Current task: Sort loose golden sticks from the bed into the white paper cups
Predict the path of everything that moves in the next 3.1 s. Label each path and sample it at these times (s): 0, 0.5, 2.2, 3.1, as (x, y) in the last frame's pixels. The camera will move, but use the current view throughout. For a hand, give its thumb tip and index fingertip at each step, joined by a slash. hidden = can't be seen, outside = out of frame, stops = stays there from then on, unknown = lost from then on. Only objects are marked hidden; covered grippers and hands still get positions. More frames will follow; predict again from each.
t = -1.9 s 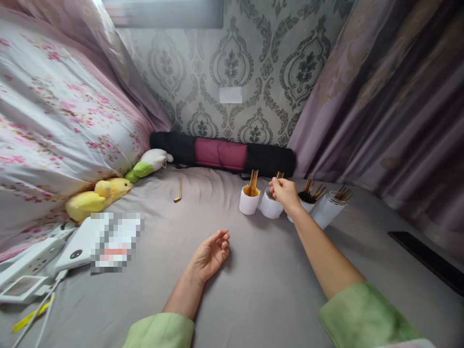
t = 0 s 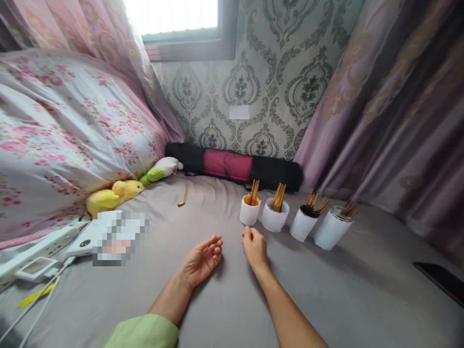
left hand: (216, 238)/(219, 238) (218, 239)/(221, 239) (192, 203)/(189, 203) (180, 206)/(179, 204)

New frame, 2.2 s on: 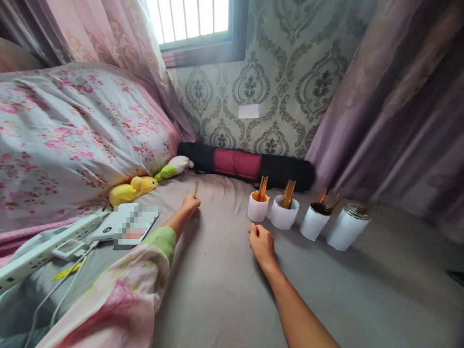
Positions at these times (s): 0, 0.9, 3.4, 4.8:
left hand: (202, 199)/(199, 198) (190, 201)/(190, 199) (194, 200)/(195, 198) (195, 199)/(194, 198)

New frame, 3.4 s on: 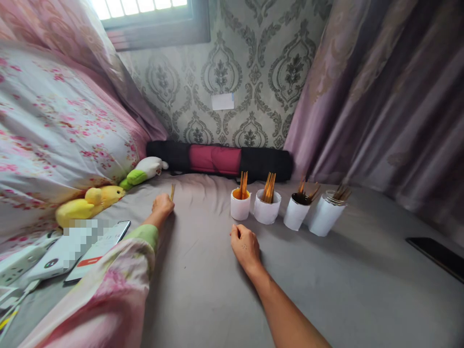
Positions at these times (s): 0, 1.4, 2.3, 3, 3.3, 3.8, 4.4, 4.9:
golden stick with a small spoon tip: (172, 195) (173, 195) (172, 195) (173, 193) (175, 193) (180, 195) (183, 200) (190, 206)
left hand: (171, 205)/(172, 203) (171, 204)/(171, 203) (172, 203)/(169, 202) (176, 197)/(173, 198) (178, 196)/(176, 198) (185, 200)/(185, 199) (192, 211)/(191, 207) (201, 214)/(202, 213)

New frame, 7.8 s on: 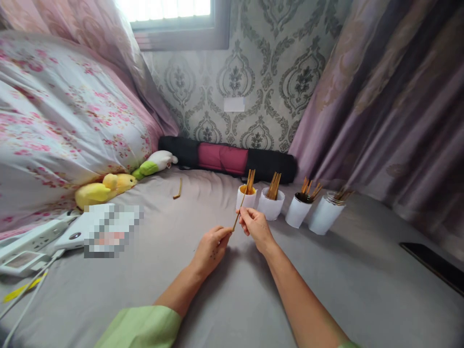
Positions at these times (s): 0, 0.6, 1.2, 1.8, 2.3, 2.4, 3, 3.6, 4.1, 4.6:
golden stick with a small spoon tip: (240, 208) (240, 210) (239, 214) (240, 213) (240, 213) (240, 214) (243, 213) (244, 216) stops
right hand: (242, 207)/(237, 214) (237, 212)/(237, 216) (238, 212)/(236, 216) (238, 212)/(236, 218) (240, 213)/(237, 218) (240, 213)/(238, 219) (241, 214)/(240, 219) (244, 212)/(242, 217) (251, 203)/(248, 208) (259, 194)/(256, 200)

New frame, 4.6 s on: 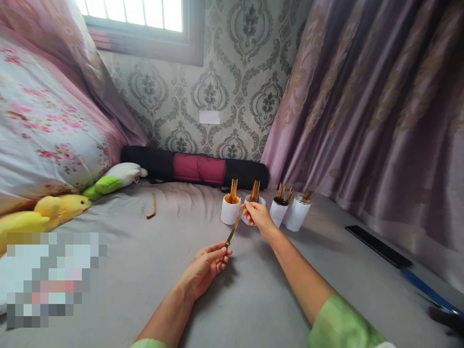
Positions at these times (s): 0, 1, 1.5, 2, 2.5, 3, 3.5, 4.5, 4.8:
golden stick with a small spoon tip: (236, 224) (239, 222) (241, 215) (251, 197) (256, 189) (252, 187) (246, 187) (233, 192) (233, 192)
left hand: (229, 250)/(228, 244) (226, 248)/(226, 243) (221, 242)/(224, 240) (219, 242)/(222, 239) stops
right hand: (246, 201)/(242, 208) (252, 195)/(250, 201) (259, 193)/(256, 197) (273, 183)/(270, 186) (279, 176)/(276, 180) (271, 170)/(267, 174) (257, 169)/(253, 173) (232, 177)/(229, 181) (231, 179)/(229, 184)

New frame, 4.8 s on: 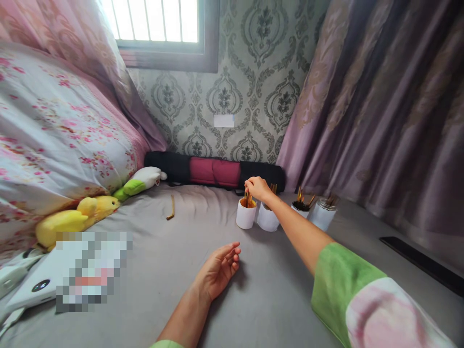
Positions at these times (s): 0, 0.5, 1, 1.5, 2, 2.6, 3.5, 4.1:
right hand: (246, 182)/(244, 188) (244, 183)/(242, 187) (246, 183)/(244, 183) (247, 183)/(245, 182) (246, 184)/(246, 181) (250, 181)/(248, 179) (266, 189)/(261, 194) (257, 209)/(251, 217)

